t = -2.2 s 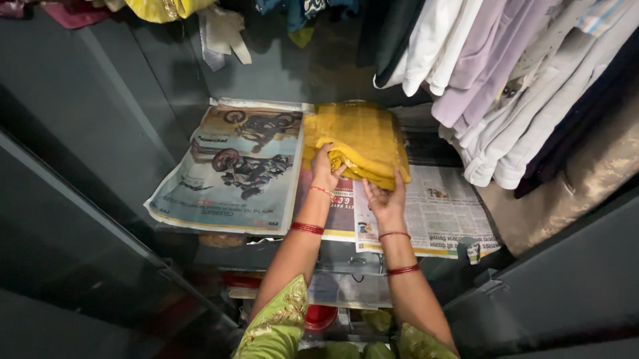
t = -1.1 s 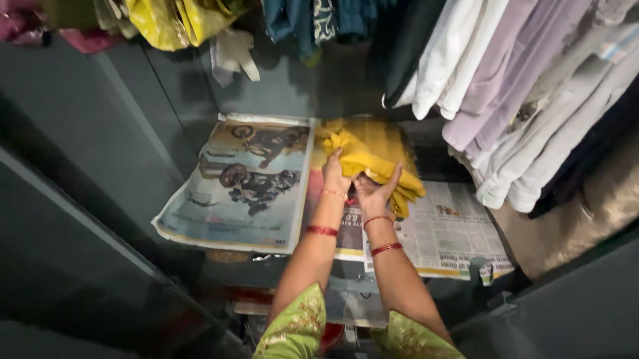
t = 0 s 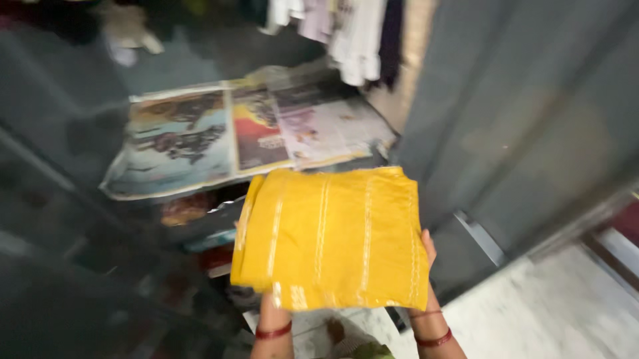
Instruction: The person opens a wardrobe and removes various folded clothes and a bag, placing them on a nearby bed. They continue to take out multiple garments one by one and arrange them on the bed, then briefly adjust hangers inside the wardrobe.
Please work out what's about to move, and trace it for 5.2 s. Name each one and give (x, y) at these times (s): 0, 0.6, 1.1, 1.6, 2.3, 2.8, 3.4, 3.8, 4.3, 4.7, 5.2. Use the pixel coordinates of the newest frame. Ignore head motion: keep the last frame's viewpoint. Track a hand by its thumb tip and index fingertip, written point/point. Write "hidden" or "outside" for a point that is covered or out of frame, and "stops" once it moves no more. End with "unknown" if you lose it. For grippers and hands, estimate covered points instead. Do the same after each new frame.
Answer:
folded yellow garment: (329, 237) outside outside hidden hidden hidden hidden hidden hidden hidden hidden
left hand: (269, 225)/(295, 214) outside outside outside outside outside outside outside outside/(406, 350) (342, 240)/(362, 226) (280, 37)/(298, 27)
right hand: (425, 229)/(393, 219) outside unknown

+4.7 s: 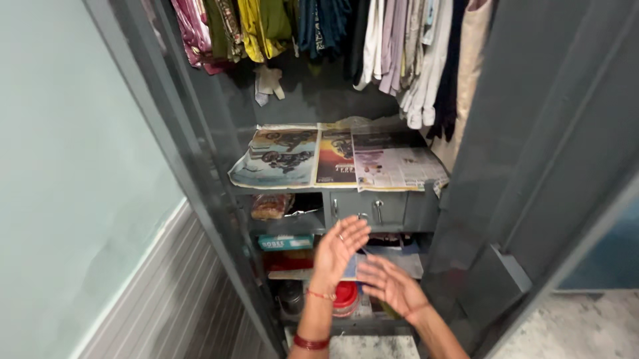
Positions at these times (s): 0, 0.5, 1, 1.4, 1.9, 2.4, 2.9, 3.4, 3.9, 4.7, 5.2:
bunch of empty wire hangers: hidden hidden hidden outside outside outside outside outside outside (320, 35) (385, 38)
left hand: (337, 224)/(355, 219) (309, 88)/(322, 85) outside outside outside outside outside outside outside (314, 113)/(314, 99) (391, 120)/(390, 108)
right hand: (388, 264)/(369, 257) (358, 90)/(350, 89) outside outside outside outside outside outside outside (368, 30)/(377, 5) (483, 17)/(481, 10)

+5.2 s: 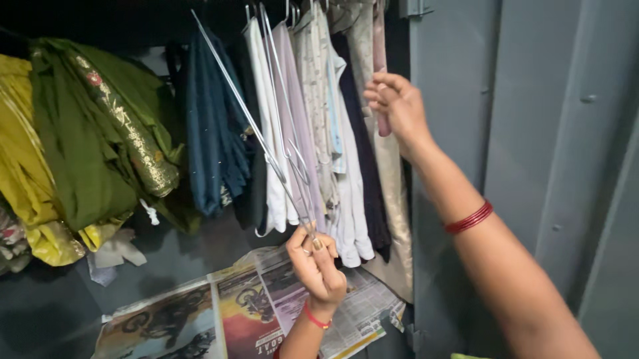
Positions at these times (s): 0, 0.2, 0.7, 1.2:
bunch of empty wire hangers: (272, 135) (272, 135) (340, 147) (343, 92)
left hand: (318, 245)/(312, 226) (325, 244)/(316, 230) (321, 249)/(319, 243) (317, 199)/(314, 186)
right hand: (381, 85)/(374, 78) (361, 100)/(355, 92) (365, 62)/(382, 39) (336, 77)/(338, 51)

